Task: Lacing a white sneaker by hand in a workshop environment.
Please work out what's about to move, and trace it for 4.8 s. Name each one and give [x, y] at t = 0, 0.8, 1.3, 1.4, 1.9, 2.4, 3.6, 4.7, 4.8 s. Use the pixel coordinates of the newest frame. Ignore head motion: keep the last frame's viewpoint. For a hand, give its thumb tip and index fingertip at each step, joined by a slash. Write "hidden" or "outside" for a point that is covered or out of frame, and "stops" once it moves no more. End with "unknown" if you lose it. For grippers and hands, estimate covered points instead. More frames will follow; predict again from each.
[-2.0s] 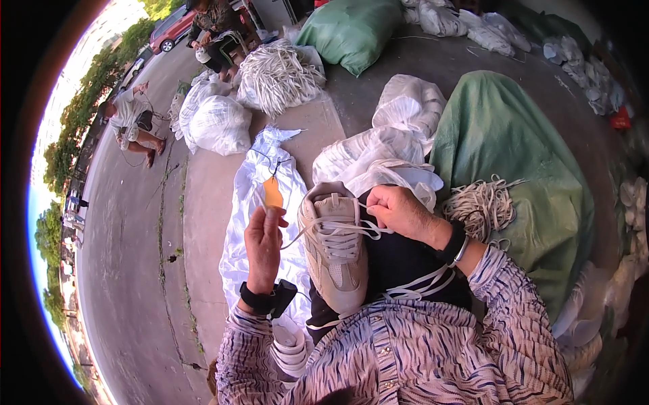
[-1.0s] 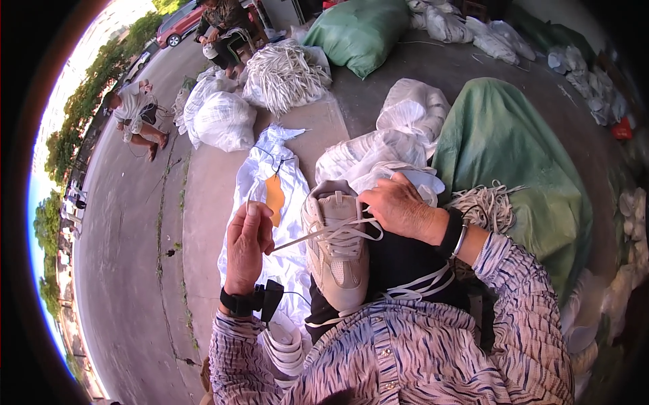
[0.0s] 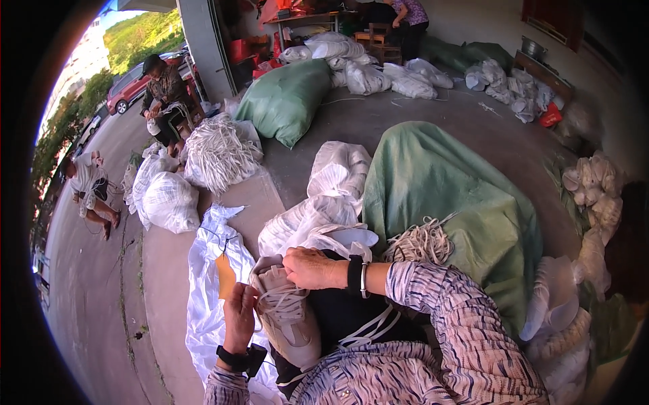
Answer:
white sneaker: [286, 314] [285, 320] [285, 318] [287, 318] [285, 317] [283, 317] [285, 315] [273, 324] [272, 325]
white shoelace: [283, 301] [286, 300] [286, 301] [287, 302] [284, 303] [296, 294] [286, 300] [269, 313] [269, 313]
left hand: [251, 287]/[256, 295] [257, 294]/[264, 301] [258, 292]/[261, 298] [258, 291]/[254, 298] [259, 291]/[258, 295] [255, 287]/[263, 294] [251, 288]/[254, 288] [245, 279]/[252, 276] [244, 280]/[252, 278]
right hand: [292, 274]/[294, 272] [271, 283]/[266, 284] [270, 287]/[264, 285] [270, 290]/[264, 287] [268, 285]/[267, 283] [329, 247]/[331, 245] outside [292, 256]/[298, 270] [289, 257]/[298, 273]

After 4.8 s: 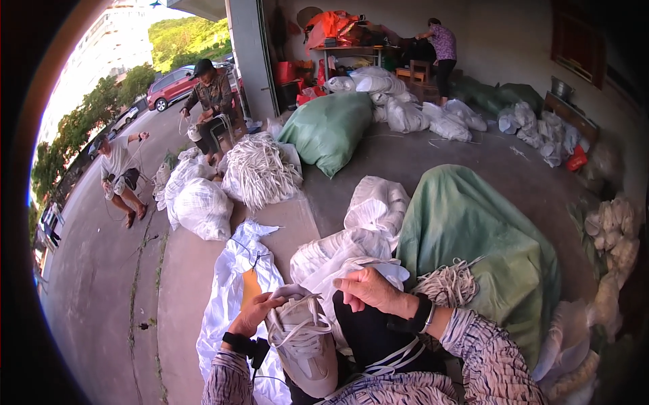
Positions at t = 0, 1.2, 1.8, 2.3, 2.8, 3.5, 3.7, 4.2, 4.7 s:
white sneaker: [303, 343] [239, 332] hidden hidden hidden hidden hidden hidden hidden
white shoelace: [302, 332] [217, 337] hidden hidden hidden hidden hidden hidden hidden
white sneaker: hidden [342, 333] [316, 332] [316, 333] [318, 336] [322, 337] [321, 337] [327, 335] [321, 335]
white shoelace: hidden hidden hidden hidden hidden hidden hidden [382, 370] [341, 324]
left hand: [283, 298]/[290, 297] [227, 325]/[231, 310] [277, 311]/[288, 309] [290, 281]/[303, 286] [302, 288]/[311, 284] [304, 285]/[314, 288] [299, 284]/[306, 282] [329, 325]/[309, 290] [326, 343]/[300, 302]
right hand: [336, 282]/[342, 298] [326, 294]/[308, 287] [311, 279]/[308, 278] [314, 284]/[314, 273] [332, 304]/[334, 294] [340, 312]/[347, 303] [337, 312]/[339, 298] [392, 361]/[392, 356] [346, 323]/[341, 323]

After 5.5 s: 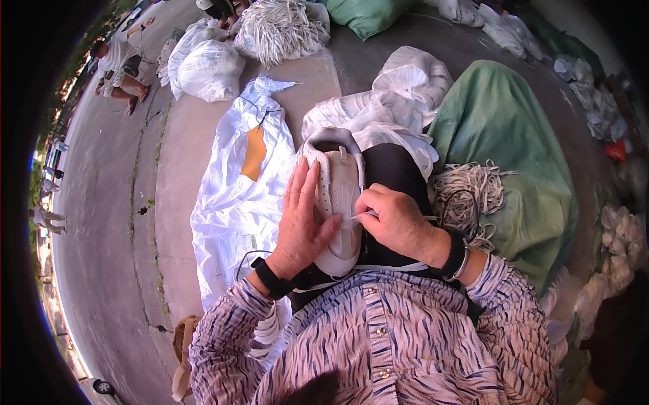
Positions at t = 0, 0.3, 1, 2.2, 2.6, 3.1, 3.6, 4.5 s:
white sneaker: [337, 202] [339, 201] [345, 197] [350, 194] [348, 194] [345, 194] [342, 193] [335, 189]
white shoelace: [359, 215] [358, 212] [352, 218] [351, 213] [351, 217] [352, 219] [344, 220] [341, 222]
right hand: [363, 212]/[366, 210] [362, 209]/[363, 207] [358, 219]/[362, 203] [353, 209]/[357, 207] [358, 214]/[355, 211] [355, 215]/[354, 211] [352, 215]/[358, 216] [350, 224]/[351, 215]

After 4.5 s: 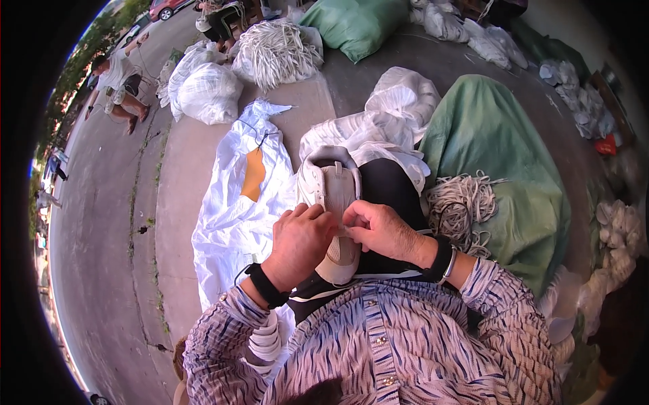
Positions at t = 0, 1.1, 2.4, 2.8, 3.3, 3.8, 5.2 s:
white sneaker: [333, 208] [323, 219] [328, 207] [332, 206] [340, 200] [349, 191] [351, 192]
white shoelace: [341, 231] [346, 218] [357, 234] [357, 232] [372, 254] [365, 253] [374, 240]
left hand: [332, 230]/[330, 227] [77, 314]/[82, 312] [348, 221]/[351, 222] [350, 224]/[350, 223] [357, 250]/[352, 221] [360, 232]/[355, 222] [355, 240]/[352, 230]
right hand: [349, 232]/[350, 224] [582, 197]/[575, 185] [362, 229]/[365, 233] [364, 229]/[364, 235] [358, 230]/[355, 237] [359, 229]/[369, 228] [364, 227]/[369, 199]

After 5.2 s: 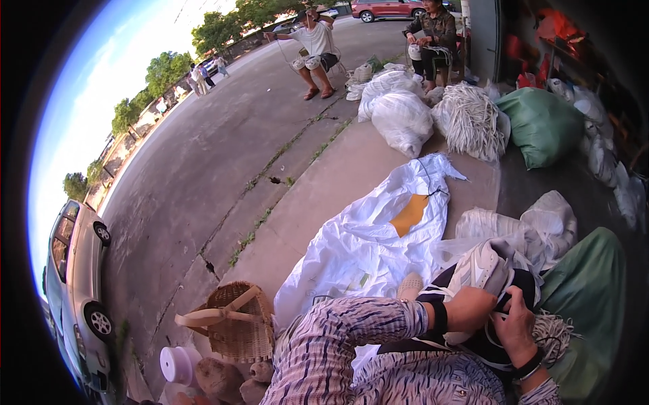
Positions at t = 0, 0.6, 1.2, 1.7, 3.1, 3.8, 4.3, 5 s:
white sneaker: [477, 280] [481, 285] [483, 293] [491, 293] [493, 286] [485, 283] stops
white shoelace: [491, 326] [480, 318] [482, 311] [484, 305] [490, 306] [479, 301] stops
left hand: [479, 318]/[481, 310] [484, 305]/[478, 300] [488, 297]/[483, 296] [504, 280]/[497, 280] [464, 284]/[467, 287] [468, 300]/[462, 304] [468, 300]/[461, 298] [473, 294]/[480, 284]
right hand: [490, 314]/[507, 296] [485, 318]/[487, 312] [489, 309]/[490, 309] [494, 308]/[496, 309] [513, 270]/[509, 278] [486, 293]/[483, 305] [487, 295]/[477, 299] [481, 296]/[478, 294]

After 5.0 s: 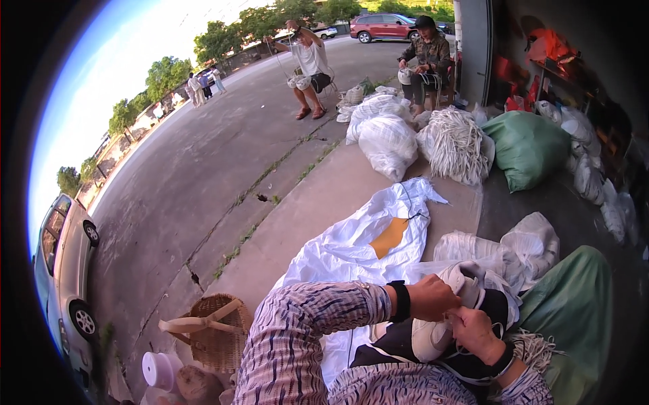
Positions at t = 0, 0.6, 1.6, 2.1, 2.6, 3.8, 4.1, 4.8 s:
white sneaker: [448, 304] [457, 305] [457, 306] [463, 307] [473, 315] stops
white shoelace: [451, 322] [469, 307] [467, 313] [482, 311] [500, 308] [460, 321] [454, 321] [469, 319]
left hand: [441, 315]/[449, 305] [462, 297]/[468, 282] [442, 342]/[465, 290] [456, 331]/[474, 292] [500, 306]/[496, 314] [436, 320]/[451, 309] [425, 326]/[441, 314] [451, 334]/[457, 319]
right hand: [449, 317]/[448, 315] [504, 262]/[505, 264] [513, 247]/[503, 249] unknown

